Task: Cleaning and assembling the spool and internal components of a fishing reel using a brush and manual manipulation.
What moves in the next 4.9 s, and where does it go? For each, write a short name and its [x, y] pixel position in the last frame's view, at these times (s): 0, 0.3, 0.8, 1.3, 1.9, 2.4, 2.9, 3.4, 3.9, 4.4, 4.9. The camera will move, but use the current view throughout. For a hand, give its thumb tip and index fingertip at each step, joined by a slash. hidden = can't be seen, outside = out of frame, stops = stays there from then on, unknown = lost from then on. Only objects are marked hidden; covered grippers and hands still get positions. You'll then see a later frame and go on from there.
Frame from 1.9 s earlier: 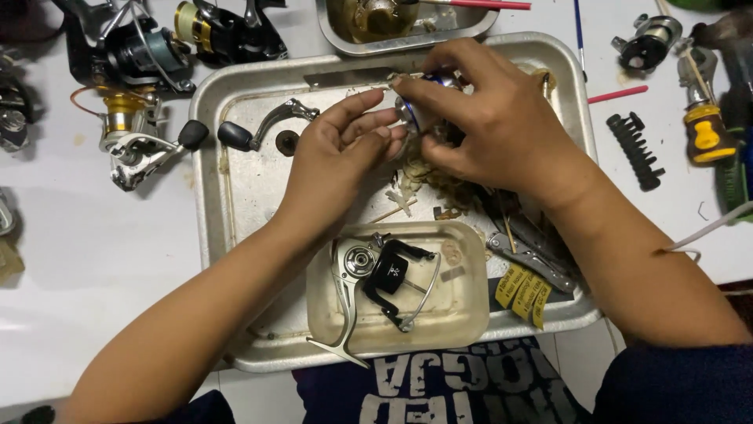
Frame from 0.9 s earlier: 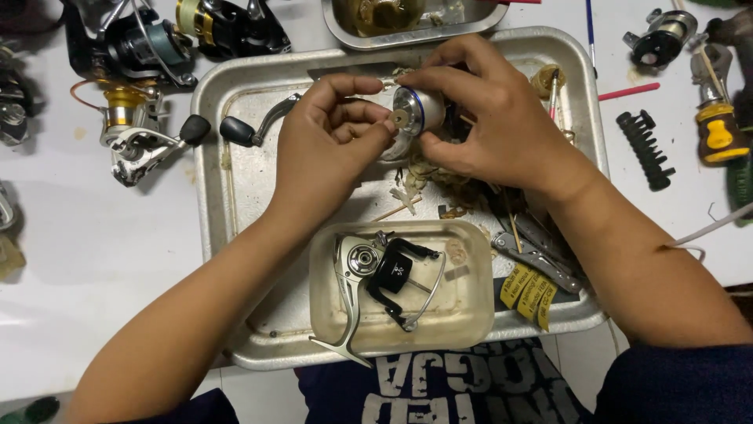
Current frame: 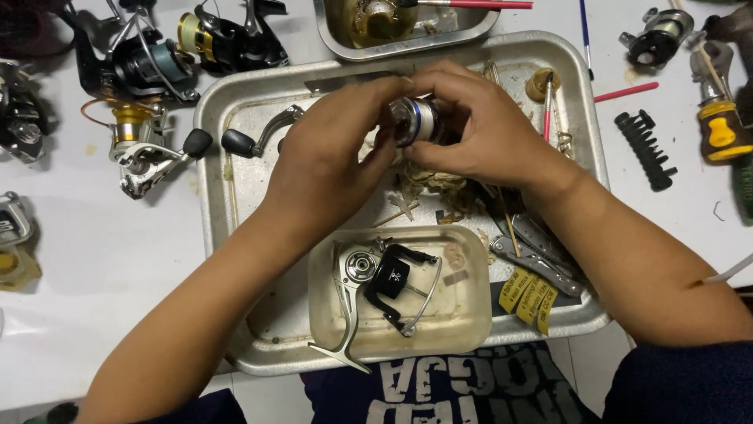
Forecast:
silver reel spool with blue ring: [414, 120] [414, 117] [418, 114] [421, 117] [415, 115] [415, 121] [419, 119] [416, 120] [415, 119] [389, 149] [374, 176]
small shiny metal washer: hidden hidden hidden hidden [387, 100] [401, 119] [404, 119] [408, 120] [408, 118] [386, 148] [371, 175]
left hand: [390, 134]/[404, 89] [391, 135]/[406, 72] [391, 125]/[388, 42] [402, 125]/[397, 33] [381, 100]/[341, 34] [400, 117]/[362, 47] [399, 123]/[402, 44] [411, 160]/[414, 84] [401, 163]/[402, 77] [259, 161]/[246, 89] [290, 188]/[285, 121]
right hand: [412, 146]/[396, 91] [406, 146]/[397, 93] [409, 143]/[397, 89] [411, 145]/[400, 88] [412, 144]/[400, 89] [410, 150]/[398, 94] [412, 147]/[398, 91] [415, 148]/[406, 87] [414, 148]/[405, 85] [397, 181]/[391, 123] [392, 194]/[368, 138]

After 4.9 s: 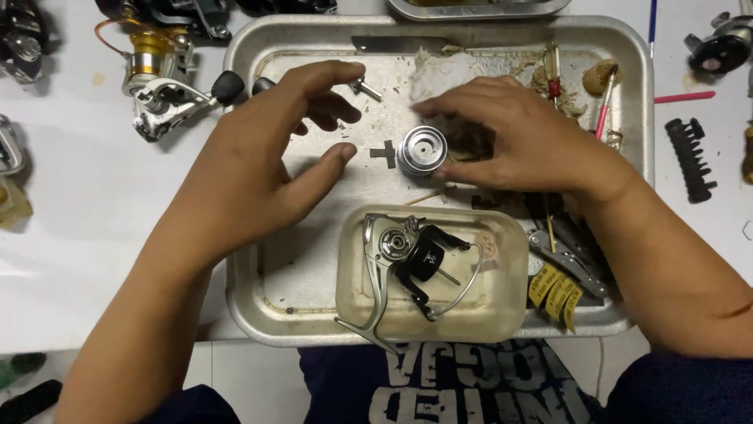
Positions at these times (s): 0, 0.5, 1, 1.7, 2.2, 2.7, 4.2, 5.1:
brown felt washer: hidden hidden hidden [446, 136] [422, 145] hidden [427, 149] [427, 149]
white crumpled tissue: [440, 78] [440, 78] [440, 78] [440, 78] [440, 78] [440, 78] [463, 102] [452, 80]
left hand: [346, 151]/[358, 74] [413, 97]/[426, 31] [388, 72]/[391, 13] [344, 61]/[365, 18] [350, 59]/[376, 21] [342, 47]/[368, 19] [413, 111]/[446, 103] [397, 82]/[428, 48]
right hand: [439, 173]/[421, 110] [489, 249]/[502, 240] [493, 268]/[494, 255] [457, 130]/[456, 131] [425, 146]/[433, 131] [436, 147]/[432, 142] [535, 138]/[527, 126] [489, 167]/[478, 146]

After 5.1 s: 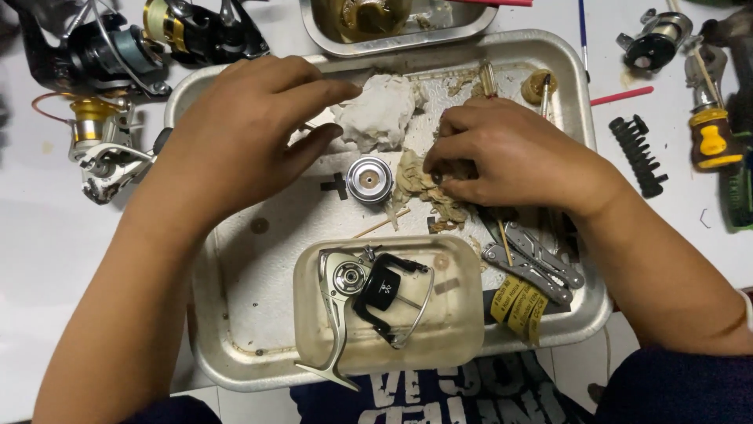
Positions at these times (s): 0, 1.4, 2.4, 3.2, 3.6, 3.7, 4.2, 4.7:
small dark metal washer: [437, 177] [396, 180] hidden hidden [415, 147] [392, 160] hidden hidden
left hand: [328, 123]/[351, 89] [321, 130]/[331, 110] [413, 112]/[436, 91] [446, 99]/[441, 98] [397, 128]/[389, 132] [382, 153]/[369, 148] [364, 184]/[347, 170] [356, 178]/[355, 174]
right hand: [440, 187]/[429, 166] [392, 183]/[380, 162] [453, 142]/[427, 107] [458, 140]/[430, 114] [483, 84]/[428, 52] [487, 75]/[434, 38] [482, 91]/[434, 40] [481, 103]/[436, 43]

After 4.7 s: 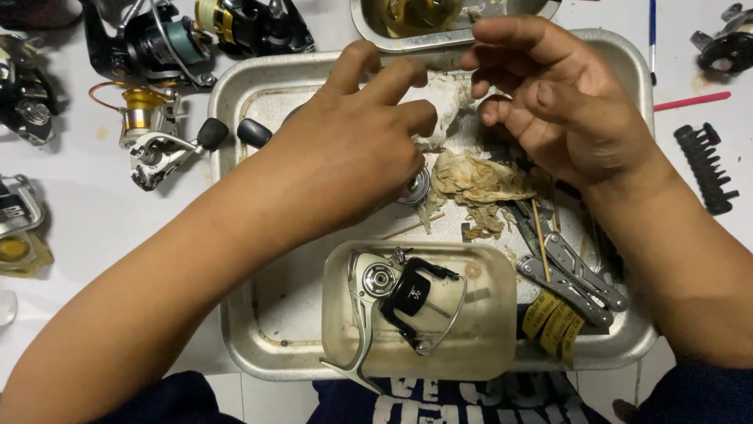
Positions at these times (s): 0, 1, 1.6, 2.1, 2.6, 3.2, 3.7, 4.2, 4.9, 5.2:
brown felt washer: hidden hidden hidden hidden hidden hidden hidden [449, 192] [402, 176] [398, 174]
stained brown crumpled tissue: [480, 180] [480, 180] [480, 180] [497, 200] [493, 196] [486, 160] stops
left hand: [390, 171]/[389, 167] [398, 189]/[381, 153] [365, 188]/[370, 166] [460, 156]/[451, 167] [455, 162]/[444, 170] [342, 142]/[369, 107] [330, 128]/[336, 123] [287, 185]/[288, 172] [287, 223]/[280, 205] [286, 225]/[278, 212]
right hand: [532, 98]/[485, 32] [509, 100]/[484, 50] [485, 140]/[494, 124] [531, 109]/[528, 97] [521, 111]/[513, 97] [519, 194]/[519, 192] [468, 281]/[479, 269] [452, 203]/[456, 199] [405, 175]/[413, 166] [402, 179]/[411, 164]

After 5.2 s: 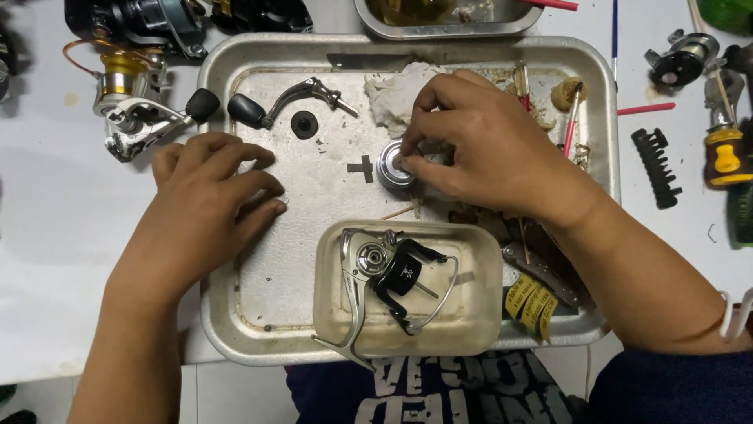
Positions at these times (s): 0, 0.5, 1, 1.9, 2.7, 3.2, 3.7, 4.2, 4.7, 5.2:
red-handled paintbrush: [572, 124] [572, 124] [572, 124] [572, 124] [574, 141] [638, 49] [752, 7] [660, 40] [637, 45] [677, 38]
flat grey metal washer: [282, 200] [280, 199] [304, 174] [457, 65] [440, 46] [445, 46] [439, 41] [445, 49] [449, 50] [449, 57]
left hand: [282, 210]/[272, 197] [278, 211]/[266, 199] [298, 186]/[304, 165] [452, 74]/[454, 59] [437, 54]/[443, 38] [444, 51]/[445, 37] [439, 61]/[445, 23] [441, 68]/[443, 33] [445, 70]/[447, 38] [443, 74]/[448, 43]
right hand: [404, 165]/[412, 151] [410, 159]/[409, 155] [454, 101]/[432, 100] [600, 80]/[601, 85] [565, 133]/[590, 156] [628, 48]/[637, 21] [718, 43]/[707, 5] [628, 41]/[621, 59] [616, 50]/[611, 65] [651, 39]/[628, 47]

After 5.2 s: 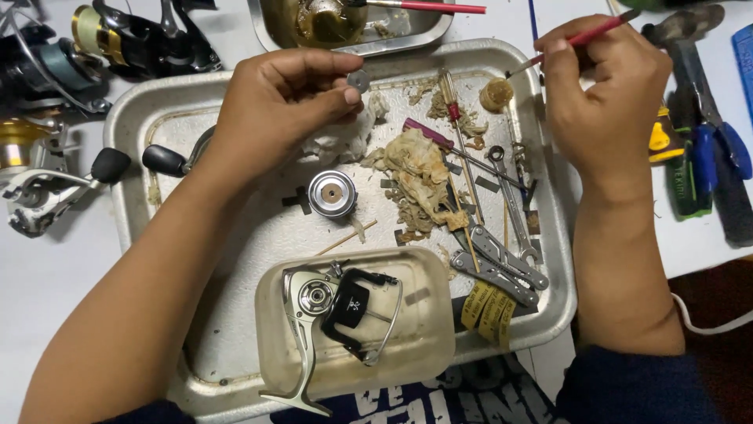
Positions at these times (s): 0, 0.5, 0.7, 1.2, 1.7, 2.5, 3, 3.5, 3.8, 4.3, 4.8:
red-handled paintbrush: [573, 41] [518, 78] [492, 83] [470, 101] [468, 101] [464, 100] [475, 100] [453, 77] [436, 89] [440, 95] [448, 88]
flat grey metal washer: [358, 81] [363, 87] [366, 90] [374, 95] [377, 96] [377, 101] [376, 100] [388, 105] [403, 129] [410, 114] [394, 115]
left hand: [357, 98]/[358, 64] [362, 106]/[364, 71] [365, 111]/[369, 74] [375, 117]/[376, 78] [377, 120]/[379, 81] [379, 122]/[379, 85] [376, 118]/[378, 85] [384, 130]/[374, 58] [394, 152]/[391, 70] [408, 134]/[392, 108] [399, 132]/[397, 100]
right hand: [560, 36]/[541, 45] [492, 81]/[486, 71] [470, 85]/[461, 76] [452, 96]/[443, 97] [449, 97]/[441, 95] [447, 98]/[439, 96] [457, 96]/[444, 95] [415, 119]/[422, 87] [407, 145]/[414, 98] [409, 126]/[419, 101] [427, 120]/[429, 90]

